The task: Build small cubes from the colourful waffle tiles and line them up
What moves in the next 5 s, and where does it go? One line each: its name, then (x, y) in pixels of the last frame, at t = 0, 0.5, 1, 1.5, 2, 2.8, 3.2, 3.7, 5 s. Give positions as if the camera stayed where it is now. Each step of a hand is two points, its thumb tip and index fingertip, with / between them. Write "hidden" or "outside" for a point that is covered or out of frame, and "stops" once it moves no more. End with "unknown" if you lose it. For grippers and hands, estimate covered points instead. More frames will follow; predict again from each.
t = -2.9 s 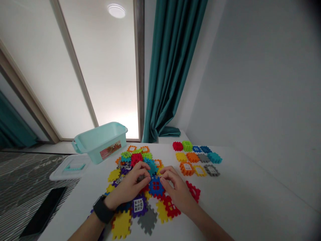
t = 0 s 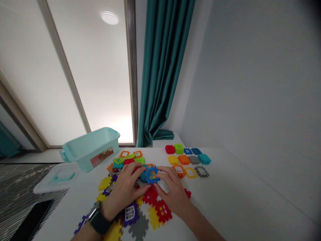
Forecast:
blue waffle tile with window: (152, 175) (168, 172) (185, 169) (197, 154) (190, 149) stops
left hand: (147, 184)/(147, 170) (162, 180)/(163, 167) (181, 176)/(180, 165) (167, 159)/(167, 153) (165, 166)/(164, 161) (165, 166)/(164, 162) (165, 166)/(164, 162) (165, 166)/(164, 161) (147, 176)/(149, 168)
right hand: (158, 183)/(154, 178) (175, 181)/(171, 175) (189, 177)/(183, 169) (198, 158)/(196, 152) (191, 153)/(188, 147) (191, 155)/(186, 146) (191, 155)/(186, 147) (191, 154)/(186, 150) (160, 182)/(155, 177)

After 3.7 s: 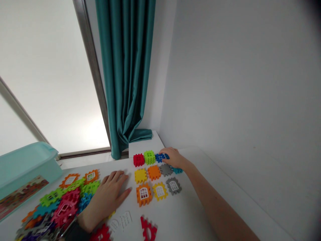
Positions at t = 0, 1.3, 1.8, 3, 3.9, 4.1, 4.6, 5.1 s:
blue waffle tile with window: (160, 157) (156, 162) stops
red waffle tile with window: (102, 234) (102, 234) (102, 234) (102, 229) (100, 229) (101, 229) (102, 230) (99, 225)
left hand: (128, 189)/(129, 179) (89, 221)/(98, 203) outside outside/(87, 238) outside outside outside/(86, 236) outside/(81, 231)
right hand: (163, 161)/(158, 156) (111, 226)/(104, 219) outside outside/(94, 232) outside outside (103, 239)/(99, 236) outside

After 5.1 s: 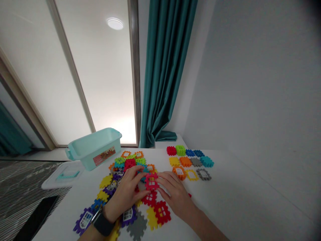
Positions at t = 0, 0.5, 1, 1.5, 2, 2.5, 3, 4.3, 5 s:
red waffle tile with window: (151, 181) (152, 182) (158, 184) (153, 181) (153, 181) (155, 182) (155, 183) (167, 156) (172, 149)
left hand: (147, 190)/(147, 176) (149, 192)/(148, 177) (150, 195)/(153, 176) (146, 188)/(150, 174) (145, 188)/(150, 174) (147, 189)/(152, 179) (147, 192)/(151, 178) (165, 163)/(164, 155) (171, 153)/(169, 149)
right hand: (159, 187)/(154, 183) (160, 187)/(154, 183) (164, 179)/(161, 177) (164, 186)/(155, 180) (163, 186)/(154, 184) (163, 183)/(161, 185) (162, 180)/(160, 181) (195, 173)/(190, 169) (196, 175)/(189, 171)

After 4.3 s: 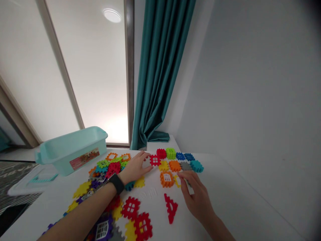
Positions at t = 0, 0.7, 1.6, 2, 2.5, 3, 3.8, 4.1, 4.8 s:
red waffle tile with window: (155, 160) (162, 152) stops
left hand: (152, 167)/(152, 159) (160, 156)/(159, 151) (159, 156)/(158, 150) (159, 156)/(159, 150) (155, 157)/(158, 150) (157, 157)/(159, 146) (158, 157)/(159, 147) (156, 157)/(159, 147) (154, 157)/(156, 146)
right hand: (183, 181)/(177, 177) (183, 184)/(176, 178) (182, 184)/(175, 178) (182, 185)/(174, 180) (180, 185)/(173, 181) (180, 186)/(172, 182) (179, 186)/(171, 183) stops

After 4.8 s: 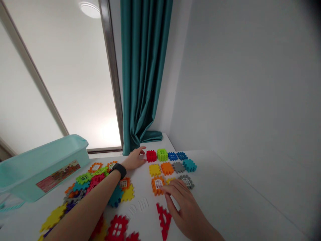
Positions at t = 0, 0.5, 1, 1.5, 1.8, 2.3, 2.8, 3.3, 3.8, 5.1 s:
grey waffle tile with white window: hidden (94, 211) (94, 211) (94, 211) (94, 211) (78, 217) (82, 213) (99, 208) (107, 210) (109, 218)
left hand: (145, 161)/(146, 149) (132, 170)/(137, 156) (112, 206)/(121, 185) (107, 201)/(116, 184) (85, 212)/(96, 197) (63, 230)/(76, 213) (57, 237)/(67, 222) (88, 229)/(98, 198) (100, 226)/(105, 203) (102, 236)/(104, 209)
right hand: (168, 196)/(160, 195) (165, 197)/(157, 195) (148, 209)/(141, 211) (133, 207)/(127, 208) (115, 200)/(114, 196) (98, 212)/(92, 211) (78, 223)/(81, 215) (108, 219)/(98, 213) (116, 223)/(105, 211) (108, 221)/(116, 208)

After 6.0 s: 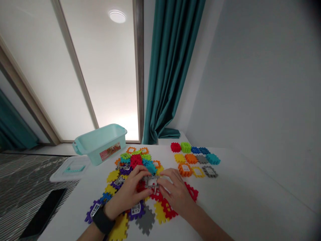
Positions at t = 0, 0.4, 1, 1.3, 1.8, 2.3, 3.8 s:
left hand: (151, 191)/(153, 178) (150, 187)/(151, 185) (150, 194)/(152, 176) (150, 191)/(153, 177) (150, 191)/(151, 174) (147, 189)/(150, 174) (143, 185)/(152, 174)
right hand: (161, 184)/(155, 185) (160, 180)/(159, 178) (158, 181)/(156, 177) (159, 178)/(157, 175) (159, 177)/(156, 175) (159, 189)/(153, 176) (159, 189)/(153, 177)

